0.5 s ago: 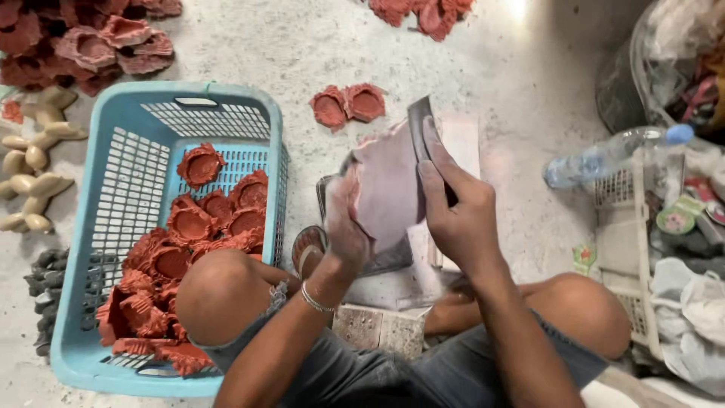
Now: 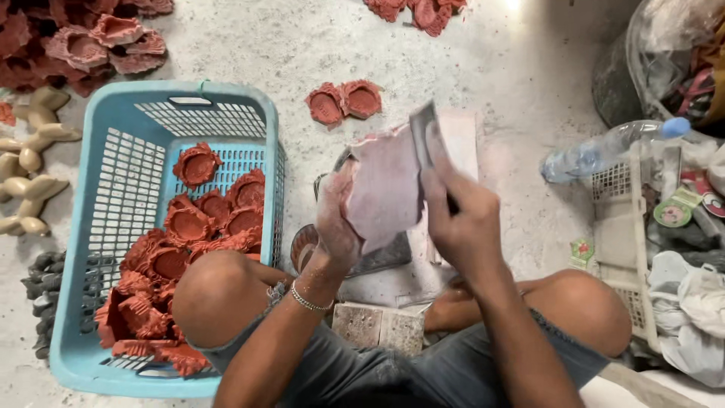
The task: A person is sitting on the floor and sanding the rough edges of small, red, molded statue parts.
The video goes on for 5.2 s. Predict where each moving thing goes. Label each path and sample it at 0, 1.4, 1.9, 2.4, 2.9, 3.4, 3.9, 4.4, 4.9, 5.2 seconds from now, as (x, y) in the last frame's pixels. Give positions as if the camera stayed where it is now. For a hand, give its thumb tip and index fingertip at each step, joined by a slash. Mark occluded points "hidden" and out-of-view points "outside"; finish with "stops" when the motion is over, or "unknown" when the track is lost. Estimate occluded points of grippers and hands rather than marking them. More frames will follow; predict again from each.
red molded statue base with pale flat underside: (383, 188) (354, 170) (377, 184) (381, 189) (385, 189) (398, 197) (403, 196) (409, 200) (392, 195) (377, 172)
metal scraper with black handle: (432, 156) (365, 243) (398, 199) (423, 183) (435, 185) (450, 174) (459, 167) (565, 120) (512, 153) (427, 198)
left hand: (353, 168)/(382, 136) (303, 170)/(348, 140) (336, 179)/(352, 145) (339, 162)/(378, 140) (346, 168)/(371, 162) (356, 174)/(395, 147) (363, 163)/(401, 150) (360, 160)/(410, 147) (347, 160)/(383, 157) (342, 154)/(376, 141)
right hand: (425, 172)/(419, 151) (373, 270)/(366, 268) (396, 226)/(388, 238) (420, 205)/(420, 226) (433, 209)/(439, 221) (442, 194)/(447, 217) (459, 186)/(445, 156) (555, 122)/(578, 67) (493, 162)/(481, 124) (387, 251)/(411, 168)

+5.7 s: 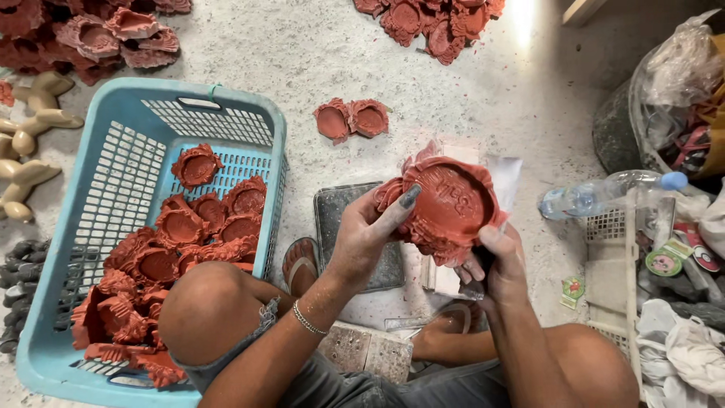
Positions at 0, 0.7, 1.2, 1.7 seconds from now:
red molded statue base with pale flat underside: (444, 206) (455, 198) (449, 219) (446, 97)
metal scraper with black handle: (494, 227) (511, 220) (509, 223) (490, 114)
left hand: (413, 200)/(415, 197) (396, 190)/(396, 161) (407, 201)/(414, 185) (232, 158)/(257, 152)
right hand: (483, 233)/(469, 229) (497, 210)/(495, 226) (495, 221)/(493, 226) (471, 99)/(467, 110)

